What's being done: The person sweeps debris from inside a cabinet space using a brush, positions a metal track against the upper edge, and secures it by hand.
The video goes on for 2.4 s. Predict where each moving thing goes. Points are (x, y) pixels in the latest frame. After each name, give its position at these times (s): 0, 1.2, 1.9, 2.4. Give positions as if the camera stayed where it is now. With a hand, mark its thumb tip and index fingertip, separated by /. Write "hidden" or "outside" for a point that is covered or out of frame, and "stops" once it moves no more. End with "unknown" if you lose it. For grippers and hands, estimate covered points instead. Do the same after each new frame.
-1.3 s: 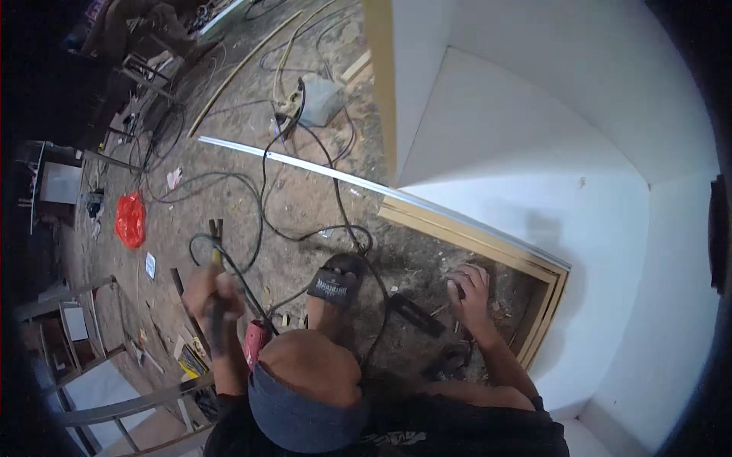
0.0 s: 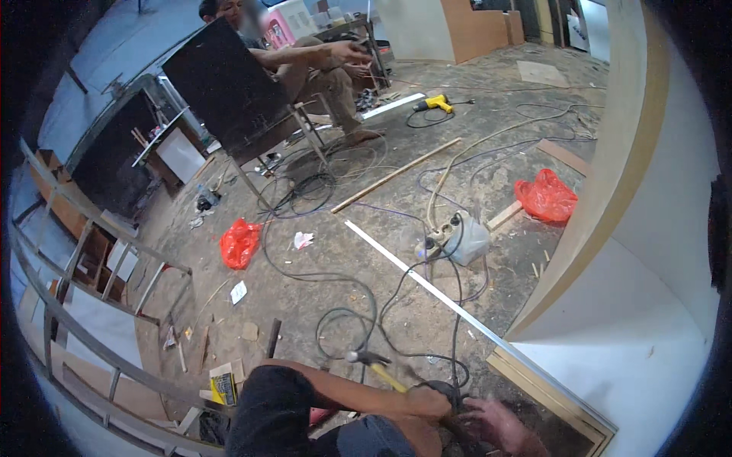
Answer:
yellow-handled hammer: (392, 383) (448, 445) (451, 443) (445, 426)
short pale wood strip: (504, 215) (492, 210) (516, 230) (498, 378)
left hand: (434, 418)/(434, 409) (498, 228)/(496, 224) (502, 241)/(507, 230) (445, 369)/(471, 355)
right hand: (491, 404)/(472, 400) outside outside outside

